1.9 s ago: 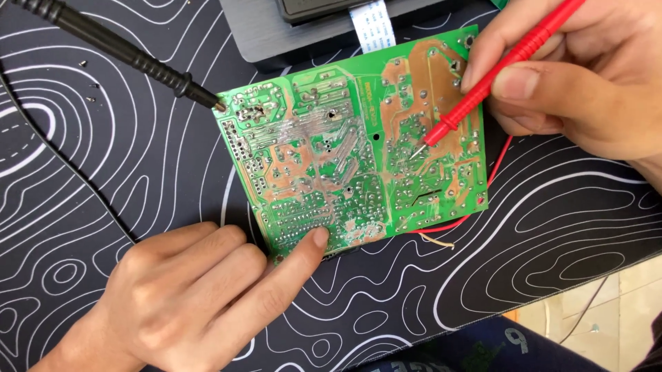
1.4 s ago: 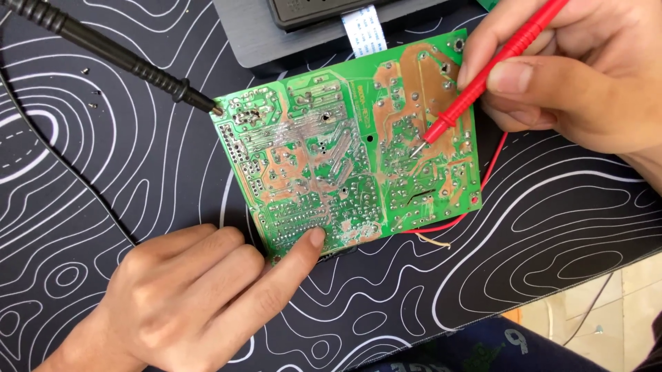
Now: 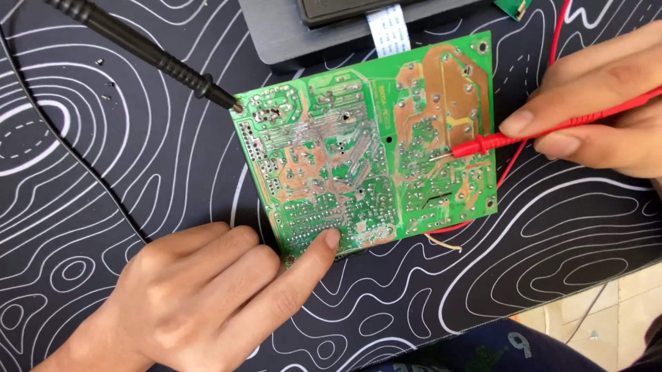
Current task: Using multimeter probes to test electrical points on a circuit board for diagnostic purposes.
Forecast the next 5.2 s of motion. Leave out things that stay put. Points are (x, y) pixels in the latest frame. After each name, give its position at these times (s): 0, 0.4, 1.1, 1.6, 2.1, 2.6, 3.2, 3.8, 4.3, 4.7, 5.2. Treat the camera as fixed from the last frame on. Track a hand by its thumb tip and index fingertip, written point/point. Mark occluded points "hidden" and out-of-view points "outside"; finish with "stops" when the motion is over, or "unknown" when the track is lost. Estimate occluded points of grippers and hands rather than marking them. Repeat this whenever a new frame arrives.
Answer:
red multimeter probe: (548, 127) (556, 136) (550, 134) (551, 122) (564, 124) (557, 105) (524, 142) (523, 159) (511, 185) (493, 195) (509, 172)
left hand: (285, 252)/(327, 231) (287, 249)/(328, 231) (291, 245)/(330, 232) (288, 252)/(326, 230) (288, 257)/(327, 232) (284, 254)/(326, 232) (288, 257)/(326, 231) (285, 260)/(326, 233) stops
right hand: (535, 139)/(511, 123) (549, 146)/(526, 128) (540, 150)/(513, 128) (526, 132)/(504, 110) (523, 142)/(511, 110) (541, 118)/(512, 82) (516, 156)/(486, 118) (520, 174)/(478, 132) (506, 198)/(467, 163) (490, 208)/(450, 172) (506, 185)/(472, 143)

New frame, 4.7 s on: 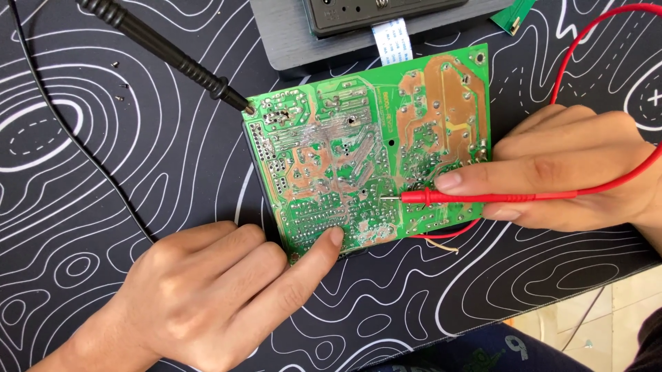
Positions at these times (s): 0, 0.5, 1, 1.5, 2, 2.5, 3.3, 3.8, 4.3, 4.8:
red multimeter probe: (490, 197) (505, 176) (512, 129) (484, 156) (496, 124) (500, 120) (471, 148) (462, 143) (476, 149) (471, 155)
right hand: (488, 210)/(449, 175) (503, 188)/(471, 148) (511, 138)/(481, 99) (488, 173)/(465, 132) (499, 138)/(476, 100) (504, 132)/(479, 95) (477, 178)/(414, 127) (472, 164)/(412, 134) (490, 167)/(425, 142) (479, 169)/(418, 145)

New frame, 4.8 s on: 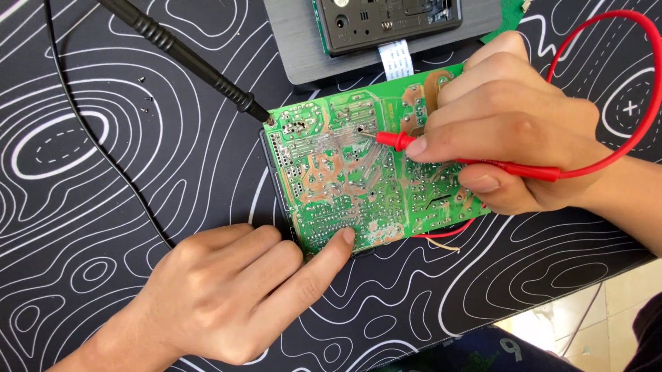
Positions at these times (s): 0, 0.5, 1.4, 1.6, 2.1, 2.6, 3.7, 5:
red multimeter probe: (468, 159) (470, 162) (461, 181) (462, 169) (477, 138) (481, 122) (480, 131) (472, 176)
right hand: (476, 171)/(419, 151) (476, 178)/(421, 157) (471, 195)/(411, 178) (473, 183)/(413, 169) (493, 141)/(429, 132) (498, 126)/(435, 116) (498, 138)/(433, 119) (484, 187)/(421, 171)

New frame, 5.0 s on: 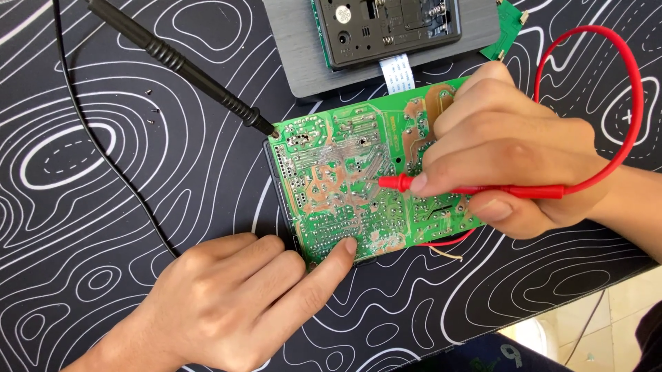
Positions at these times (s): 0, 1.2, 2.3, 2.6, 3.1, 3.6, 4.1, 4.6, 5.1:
red multimeter probe: (471, 189) (450, 167) (452, 179) (453, 178) (461, 179) (458, 220) (443, 257) (429, 256) (416, 247)
right hand: (482, 201)/(421, 182) (462, 180)/(406, 159) (463, 187)/(404, 179) (466, 185)/(407, 181) (471, 183)/(411, 184) (472, 237)/(407, 212) (456, 272)/(402, 249) (435, 264)/(384, 245) (417, 257)/(372, 238)

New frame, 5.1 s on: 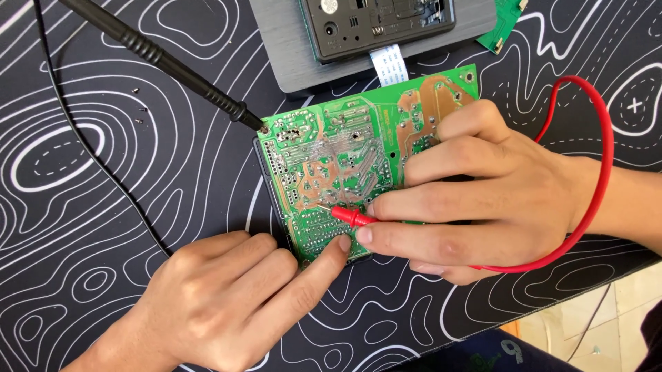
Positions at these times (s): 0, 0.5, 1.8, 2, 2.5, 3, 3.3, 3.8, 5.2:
red multimeter probe: (410, 244) (430, 230) (477, 145) (477, 141) (483, 139) (466, 147) (464, 145) (452, 159) (466, 177)
black multimeter probe: (165, 63) (165, 63) (165, 63) (165, 63) (165, 63) (165, 63) (165, 63) (172, 69) (147, 74)
left hand: (306, 262)/(340, 238) (303, 264)/(340, 240) (299, 266)/(341, 239) (301, 260)/(341, 238) (302, 264)/(340, 238) (304, 265)/(342, 239) (309, 266)/(347, 238) (235, 42)/(197, 186) (248, 73)/(229, 167)
right hand: (411, 254)/(365, 235) (451, 255)/(386, 225) (488, 153)/(422, 133) (488, 144)/(419, 127) (493, 145)/(430, 127) (477, 158)/(415, 131) (473, 156)/(416, 136) (461, 170)/(410, 146) (471, 200)/(420, 160)

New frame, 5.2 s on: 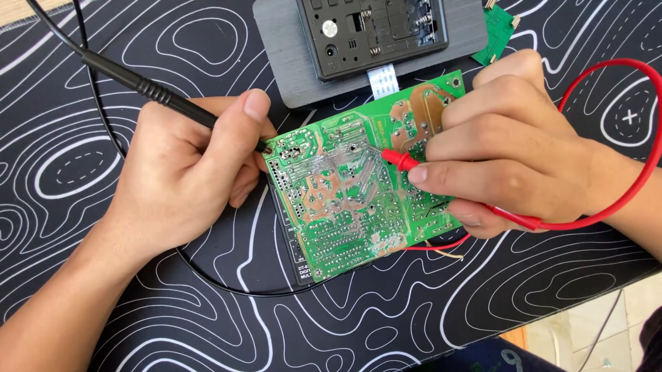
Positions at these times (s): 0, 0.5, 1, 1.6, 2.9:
red multimeter probe: (460, 192) (465, 196) (461, 193) (457, 195) (437, 186)
left hand: (261, 98)/(242, 181) (259, 97)/(247, 174) (259, 97)/(250, 176) stops
right hand: (465, 214)/(417, 175) (465, 211)/(421, 177) (457, 207)/(418, 174) (458, 213)/(416, 177) (441, 191)/(399, 175)

